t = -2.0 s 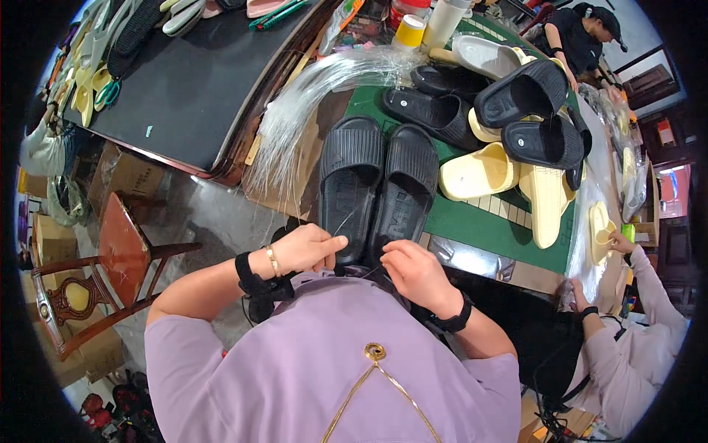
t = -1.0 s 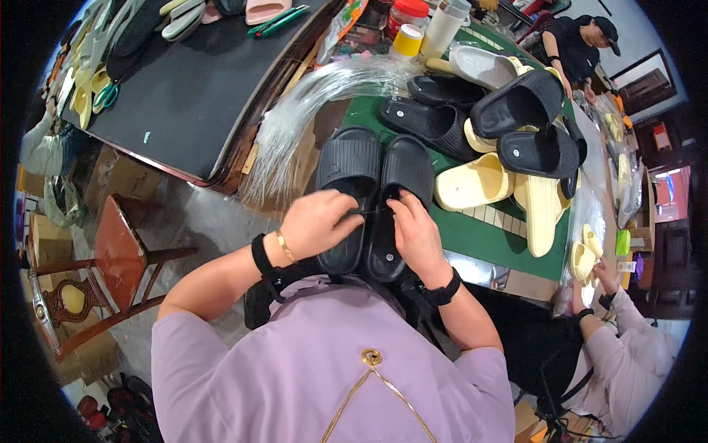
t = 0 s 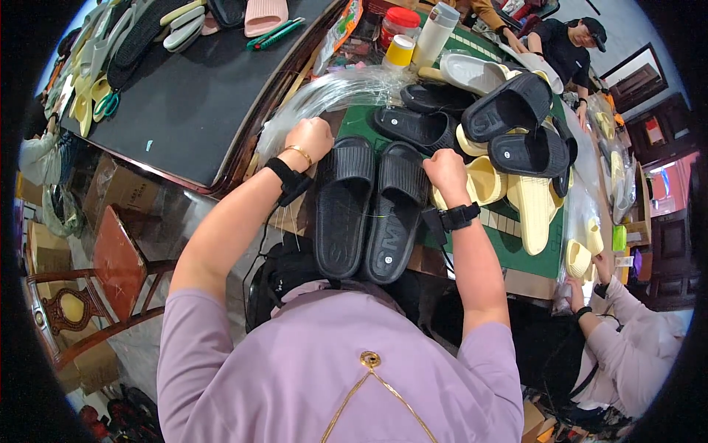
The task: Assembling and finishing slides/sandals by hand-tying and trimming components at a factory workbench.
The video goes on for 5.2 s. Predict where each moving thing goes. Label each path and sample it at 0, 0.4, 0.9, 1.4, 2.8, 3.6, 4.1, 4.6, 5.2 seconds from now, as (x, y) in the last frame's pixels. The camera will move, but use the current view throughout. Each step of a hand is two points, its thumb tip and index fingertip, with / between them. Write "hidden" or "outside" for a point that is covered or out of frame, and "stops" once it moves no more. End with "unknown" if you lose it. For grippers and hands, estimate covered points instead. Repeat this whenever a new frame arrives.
black ribbed slide sandal: (344, 206) (344, 206) (344, 206) (344, 206) (344, 206) (346, 207) (345, 208) (400, 194) (504, 165)
black slide sandal with size sticker: (396, 210) (396, 210) (396, 210) (396, 210) (396, 210) (396, 198) (398, 201) (473, 197) (555, 182)
thin clear plastic tie: (371, 216) (381, 150) (373, 145) (373, 147) (365, 152) hidden hidden hidden hidden
white ribbed slide sandal: (184, 22) (184, 22) (184, 22) (184, 22) (184, 22) (184, 22) (184, 22) (187, 25) (179, 47)
white slide sandal with size sticker: (187, 35) (187, 35) (187, 35) (187, 35) (187, 35) (187, 35) (187, 35) (184, 39) (168, 87)
left hand: (329, 138)/(324, 137) (365, 148)/(362, 145) (365, 148)/(362, 146) (364, 149)/(362, 147) (362, 155)/(358, 151) (263, 113)/(267, 108) (170, 44)/(178, 51) (176, 44)/(192, 35) (162, 116)/(171, 106)
right hand: (426, 159)/(433, 163) (399, 137)/(398, 139) (386, 150)/(385, 146) (384, 151)/(383, 148) (375, 153)/(373, 153) (359, 204)/(383, 216) (366, 203)/(382, 217) (436, 213)/(446, 232) (505, 163)/(505, 175)

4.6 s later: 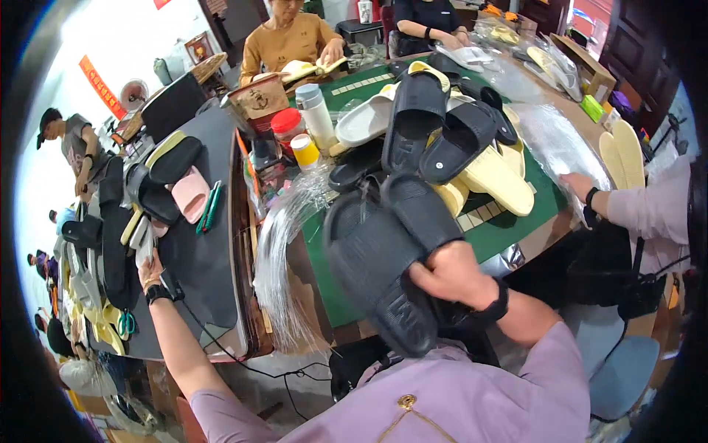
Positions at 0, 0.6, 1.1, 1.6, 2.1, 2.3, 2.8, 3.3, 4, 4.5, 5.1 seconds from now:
black ribbed slide sandal: (378, 271) (441, 178) (446, 185) stops
black slide sandal with size sticker: (431, 233) (491, 150) (494, 206) stops
white ribbed slide sandal: (139, 233) (146, 274) (352, 231) (360, 252) (298, 276) (288, 282) (300, 313) (340, 308) (344, 302) stops
white slide sandal with size sticker: (146, 246) (163, 304) (339, 293) (389, 311) (371, 313) (367, 300) (431, 301) (388, 287) (391, 282) stops
left hand: (142, 250)/(149, 237) (175, 323)/(175, 311) (328, 351)/(328, 333) (348, 316)/(334, 300) (253, 267)/(265, 253) (241, 285)/(251, 267) (246, 291)/(260, 280) (338, 299)/(311, 284) (301, 291)/(294, 295) (293, 288)/(290, 292) (262, 271)/(261, 274)
right hand: (412, 267)/(434, 271) (437, 180)/(446, 188) (373, 235)/(360, 227) (391, 265)/(369, 260) (409, 298)/(390, 293) (415, 305)/(402, 299) (469, 247)/(466, 240) (400, 265)/(392, 241) (408, 268)/(403, 253) (408, 265)/(402, 254) (408, 262)/(400, 255)

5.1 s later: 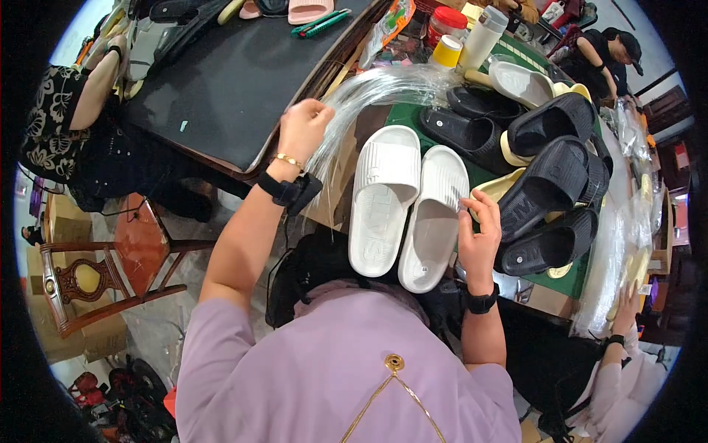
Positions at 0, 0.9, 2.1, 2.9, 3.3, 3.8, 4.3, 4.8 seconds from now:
thin clear plastic tie: (335, 102) (407, 229) (390, 296) (401, 246) (414, 209) (409, 202) (414, 193) (417, 145)
left hand: (331, 110)/(325, 113) (382, 233)/(385, 228) (367, 297)/(364, 294) (381, 252)/(376, 250) (389, 208)/(396, 197) (367, 129)/(358, 119) (389, 126)/(391, 118) (405, 149)/(404, 145)
right hand: (466, 214)/(465, 202) (425, 238)/(426, 218) (408, 298)/(407, 297) (416, 248)/(419, 253) (436, 231)/(434, 213) (473, 166)/(473, 166) (464, 149)/(462, 148) (428, 149)/(426, 145)

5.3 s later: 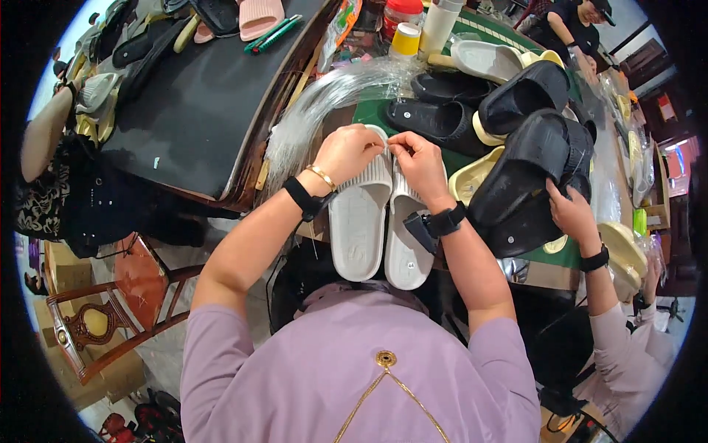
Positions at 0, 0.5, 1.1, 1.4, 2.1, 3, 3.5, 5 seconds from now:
white ribbed slide sandal: (360, 205) (360, 205) (360, 205) (360, 205) (360, 205) (360, 205) (360, 205) (624, 111)
white slide sandal with size sticker: (409, 213) (409, 213) (409, 213) (409, 213) (409, 213) (409, 213) (409, 213) (615, 142)
thin clear plastic tie: (387, 145) (397, 152) (394, 154) (394, 154) (403, 151) (395, 151) (394, 153) hidden
white ribbed slide sandal: hidden (141, 111) (141, 111) (141, 111) (141, 111) (141, 111) (141, 111) (158, 93)
white slide sandal with size sticker: hidden (165, 74) (165, 74) (165, 74) (165, 74) (165, 74) (165, 74) (180, 67)
left hand: (377, 148)/(377, 145) (393, 151)/(388, 150) (391, 157)/(390, 157) (392, 158)/(389, 157) (396, 151)/(393, 150) (391, 155)/(388, 154) (390, 158)/(389, 157) (158, 87)/(130, 109)
right hand: (395, 147)/(393, 141) (402, 151)/(404, 152) (401, 156)/(400, 155) (401, 156)/(400, 155) (404, 149)/(405, 151) (400, 154)/(400, 154) (398, 158)/(398, 157) (640, 139)/(651, 127)

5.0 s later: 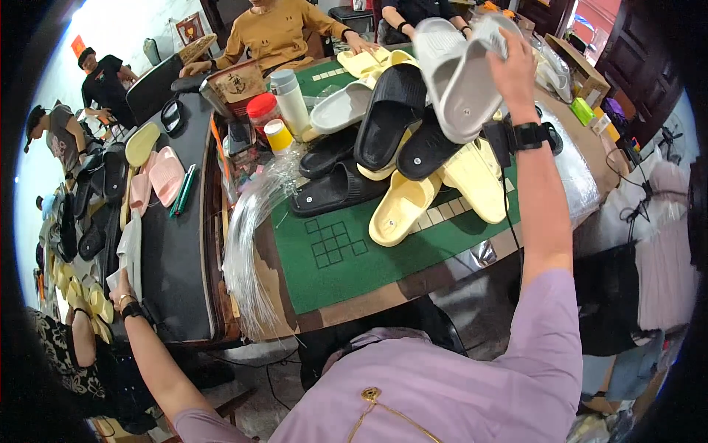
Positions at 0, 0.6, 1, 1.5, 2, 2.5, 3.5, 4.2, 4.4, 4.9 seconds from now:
white ribbed slide sandal: (438, 61) (501, 144) stops
white slide sandal with size sticker: (476, 83) (523, 163) stops
white ribbed slide sandal: (126, 271) (133, 261) (239, 263) (279, 308) (301, 294) (297, 300) stops
white slide sandal with size sticker: (132, 244) (166, 220) (305, 250) (369, 269) (335, 279) (329, 286) stops
thin clear plastic tie: hidden hidden hidden hidden hidden hidden (286, 292) (327, 317) (341, 340) (349, 347)
left hand: (124, 267)/(112, 291) (113, 277)/(97, 282) (221, 273)/(194, 249) (267, 277)/(266, 246) (283, 290)/(272, 276) (264, 256)/(265, 259) (284, 309)/(281, 309) (296, 320)/(296, 317) (310, 336)/(311, 327) (327, 355)/(323, 351)
right hand: (497, 56)/(498, 34) (428, 165)/(423, 148) (357, 232)/(351, 222) (401, 205)/(393, 194) (367, 240)/(366, 218) (363, 238)/(362, 221) (349, 254)/(338, 240) (346, 312)/(353, 308) (360, 340)/(373, 342) (366, 350)/(381, 354)

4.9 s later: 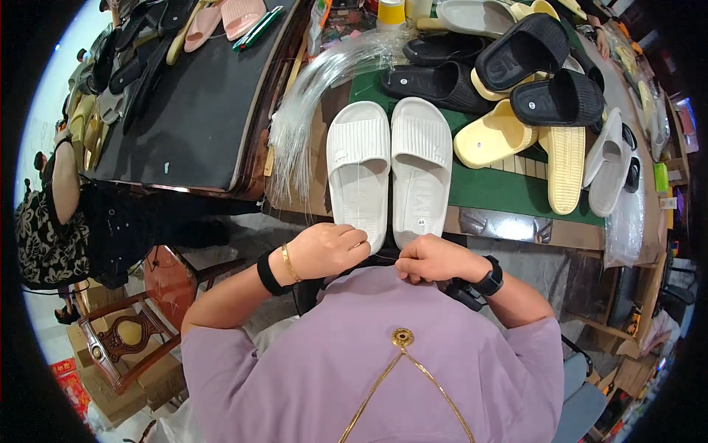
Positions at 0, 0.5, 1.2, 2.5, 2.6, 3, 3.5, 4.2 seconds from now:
thin clear plastic tie: (383, 256) (384, 251) (392, 170) (392, 113) (390, 122) (390, 124) (389, 125) (389, 131)
left hand: (354, 255)/(354, 249) (358, 247)/(356, 242) (330, 139)/(326, 128) (380, 121)/(377, 116) (383, 129)/(382, 126) (387, 132)/(383, 130) (385, 131)/(382, 129) (387, 137)/(384, 133)
right hand: (399, 267)/(409, 278) (402, 261)/(413, 272) (431, 176)/(427, 164) (406, 112)/(404, 108) (400, 119)/(398, 115) (396, 122)/(395, 120) (396, 125)/(394, 122) (394, 132)/(396, 131)

